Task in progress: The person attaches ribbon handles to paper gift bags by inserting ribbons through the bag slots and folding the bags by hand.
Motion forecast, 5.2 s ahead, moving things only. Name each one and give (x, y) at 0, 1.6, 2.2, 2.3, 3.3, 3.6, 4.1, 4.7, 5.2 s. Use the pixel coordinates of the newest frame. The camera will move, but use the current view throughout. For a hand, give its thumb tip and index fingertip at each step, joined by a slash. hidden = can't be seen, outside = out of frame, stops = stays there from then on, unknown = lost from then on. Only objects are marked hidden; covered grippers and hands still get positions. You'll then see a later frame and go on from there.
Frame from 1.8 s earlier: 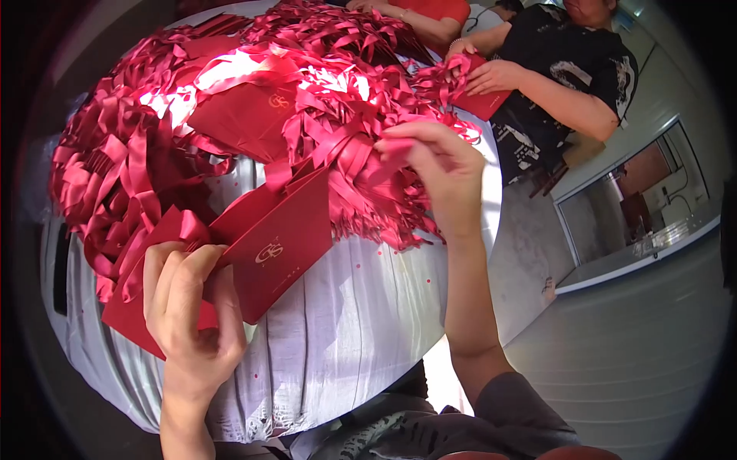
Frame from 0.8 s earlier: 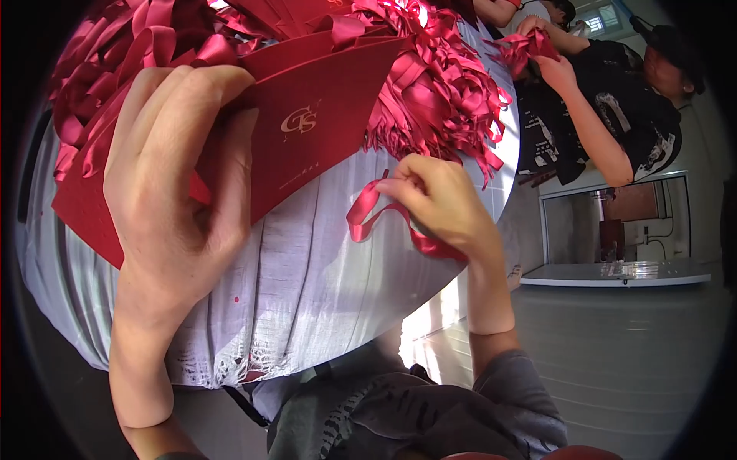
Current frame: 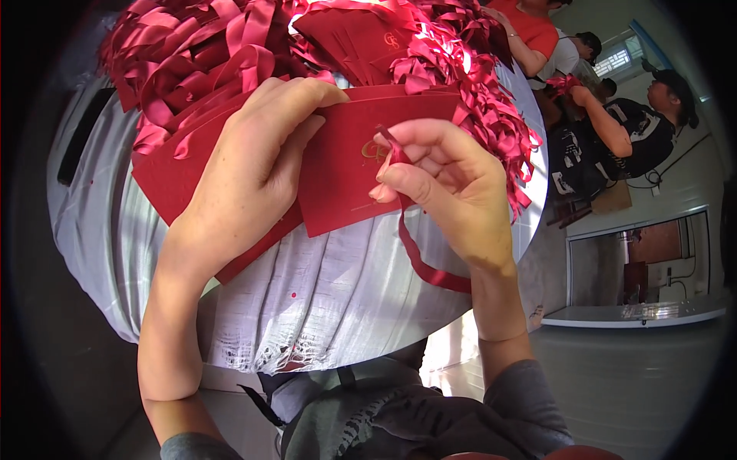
red paper gift bag with gold logo: (366, 159) (400, 120) (400, 118) (410, 111) (407, 139) (404, 143) (396, 134) (372, 179) (413, 174)
red satin ribbon: (409, 242) (355, 136) (352, 133) (359, 134) hidden hidden hidden (417, 239) (401, 246)
left hand: (304, 122)/(333, 102) (325, 136)/(353, 105) (329, 140)/(360, 110) (335, 139)/(365, 108) (322, 151)/(342, 112) (311, 143)/(341, 104) (300, 138)/(326, 102) (356, 149)/(369, 118) (355, 162)/(371, 135)
right hand: (390, 174)/(391, 138) (364, 139)/(377, 140) (363, 143)/(373, 127) (376, 152)/(379, 131) (333, 155)/(341, 137) (339, 164)/(343, 140) (331, 150)/(338, 128) (383, 164)/(398, 122) (395, 132)/(380, 138)

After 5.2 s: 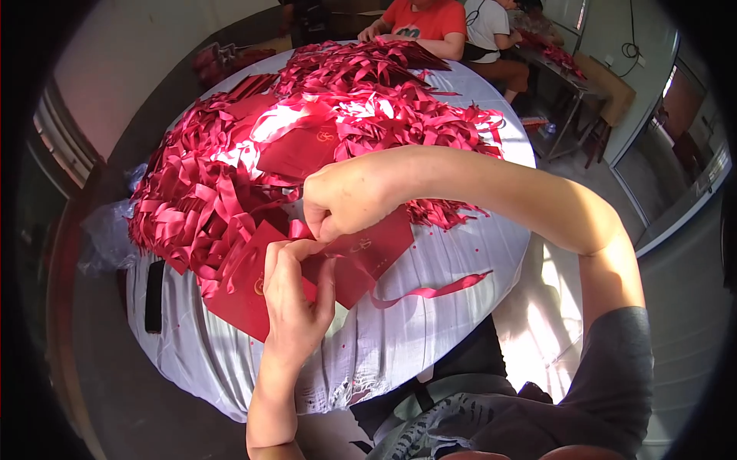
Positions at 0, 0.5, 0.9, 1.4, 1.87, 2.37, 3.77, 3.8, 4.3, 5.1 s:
red paper gift bag with gold logo: (363, 251) (363, 252) (356, 256) (357, 255) (351, 252) (353, 251) (386, 239) (387, 238) (401, 235) (436, 243)
red satin ribbon: (382, 299) (383, 301) (366, 284) (334, 269) (334, 265) (362, 266) (422, 245) (423, 244) (431, 211) (453, 225)
left hand: (326, 263)/(318, 248) (319, 262)/(310, 248) (317, 262)/(306, 249) (320, 264)/(316, 243) (315, 255)/(310, 240) (313, 260)/(313, 247) (364, 204)/(367, 190) (366, 205)/(369, 192) (383, 203)/(386, 189) (412, 211)/(416, 197)
right hand: (333, 234)/(335, 238) (319, 240)/(320, 237) (281, 208)/(288, 205) (247, 189)/(255, 191) (248, 163)/(260, 158) (399, 278)/(397, 284) (410, 217)/(407, 219) (410, 216)/(408, 217) (413, 206)/(424, 203) (430, 216)/(441, 213)

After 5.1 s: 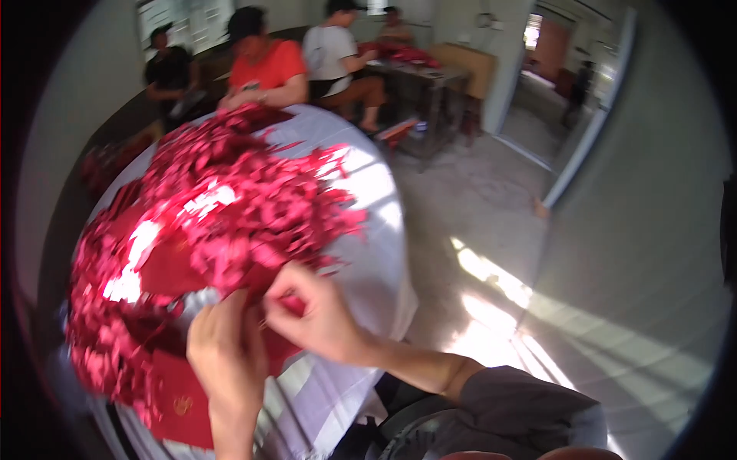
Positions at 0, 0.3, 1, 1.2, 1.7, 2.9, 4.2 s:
red paper gift bag with gold logo: (274, 333) (268, 341) (252, 348) (262, 344) (261, 338) (262, 352) (265, 335)
red satin ribbon: (288, 306) (278, 315) (253, 311) (263, 308) (256, 300) (241, 315) (225, 278)
left hand: (240, 314)/(236, 300) (236, 322)/(229, 307) (233, 326)/(231, 305) (237, 324)/(232, 303) (239, 324)/(237, 293) (248, 342)/(236, 321) (241, 338)/(236, 326)
right hand: (263, 307)/(271, 300) (261, 313)/(269, 304) (253, 314)/(252, 305) (256, 311)/(256, 301) (255, 307)/(243, 280) (247, 329)/(263, 311) (194, 214)/(203, 222)

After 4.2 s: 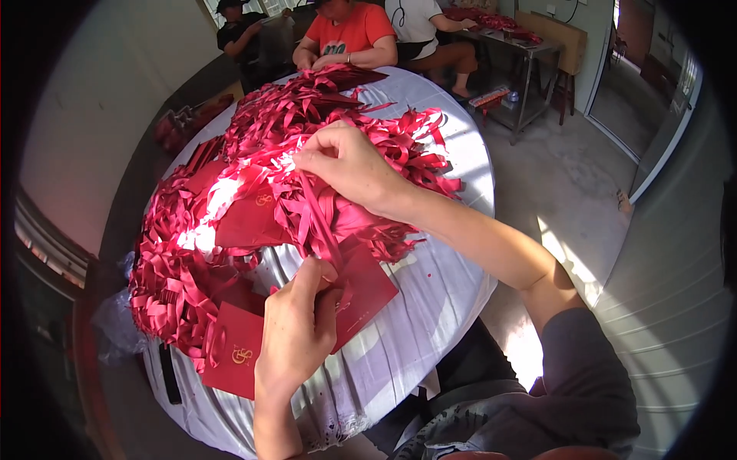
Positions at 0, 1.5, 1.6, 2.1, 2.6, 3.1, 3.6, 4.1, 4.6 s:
red paper gift bag with gold logo: (355, 292) (359, 291) (359, 291) (356, 296) (354, 292) (344, 302) (349, 320) (358, 320) (360, 325)
red satin ribbon: (321, 230) (334, 235) (335, 235) (333, 238) (329, 234) (340, 295) (341, 309) (349, 306) (349, 311)
left hand: (328, 292)/(326, 280) (349, 296)/(339, 279) (345, 296)/(339, 278) (331, 299)/(338, 281) (329, 296)/(340, 275) (253, 291)/(248, 282) (291, 301)/(298, 299) (289, 315)/(295, 297) (300, 322)/(303, 304)
right hand: (294, 163)/(302, 172) (316, 201)/(313, 200) (317, 199)/(314, 198) (315, 207)/(312, 195) (328, 230)/(316, 244) (332, 224)/(328, 232) (323, 243)/(323, 246) (330, 244)/(328, 246) (330, 250)/(330, 250)

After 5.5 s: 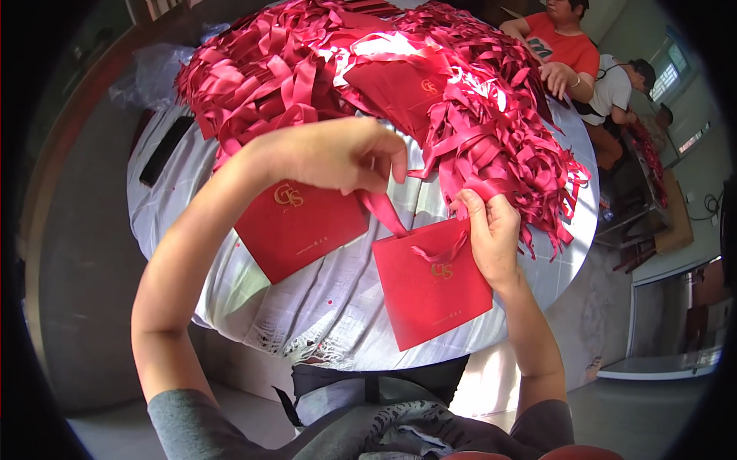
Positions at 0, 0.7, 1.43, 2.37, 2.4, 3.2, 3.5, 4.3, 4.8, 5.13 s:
red paper gift bag with gold logo: (433, 282) (435, 289) (430, 278) (426, 301) (425, 300) (420, 309) (414, 306) (291, 221) (299, 224) (295, 228)
red satin ribbon: (438, 254) (433, 245) (441, 236) (430, 250) (429, 250) (419, 256) (398, 241) (272, 190) stops
left hand: (377, 186)/(392, 181) (380, 190)/(401, 179) (409, 236)/(394, 241) (410, 249)/(423, 229) (410, 249)/(422, 229) (412, 261)/(420, 255) (406, 256)/(415, 250) (236, 161)/(218, 145) (242, 163)/(224, 148) (239, 167)/(220, 153)
right hand: (463, 193)/(463, 199) (457, 201)/(459, 202) (480, 190)/(479, 191) (450, 210)/(453, 223) (450, 210)/(454, 223) (389, 227)/(401, 223) (387, 217)/(402, 213) (428, 181)/(432, 181) (392, 205)/(396, 204) (378, 225)/(386, 220)

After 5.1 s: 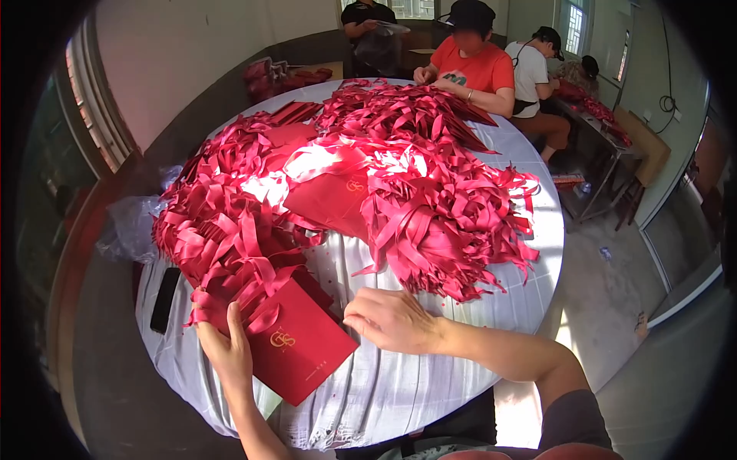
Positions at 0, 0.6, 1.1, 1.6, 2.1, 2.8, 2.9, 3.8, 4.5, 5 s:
red paper gift bag with gold logo: (330, 200) (330, 200) (330, 200) (329, 203) (322, 200) (330, 177) (340, 170) (342, 199) (363, 242) (397, 322)
left hand: (230, 306)/(212, 298) (229, 306)/(217, 311) (209, 306)/(203, 329) (326, 200)/(294, 203) (313, 196)/(298, 201) (308, 155)/(317, 140) (324, 142)/(333, 121) (314, 188)/(311, 173) (313, 233)/(327, 192) (372, 340)/(389, 309)
right hand: (350, 323)/(355, 317) (348, 334)/(347, 318) (392, 240)/(391, 221) (390, 238)/(389, 223) (375, 236)/(379, 223) (362, 233)/(366, 229) (382, 238)/(384, 233) (394, 244)/(398, 228) (426, 206)/(421, 198) (414, 317)/(397, 296)

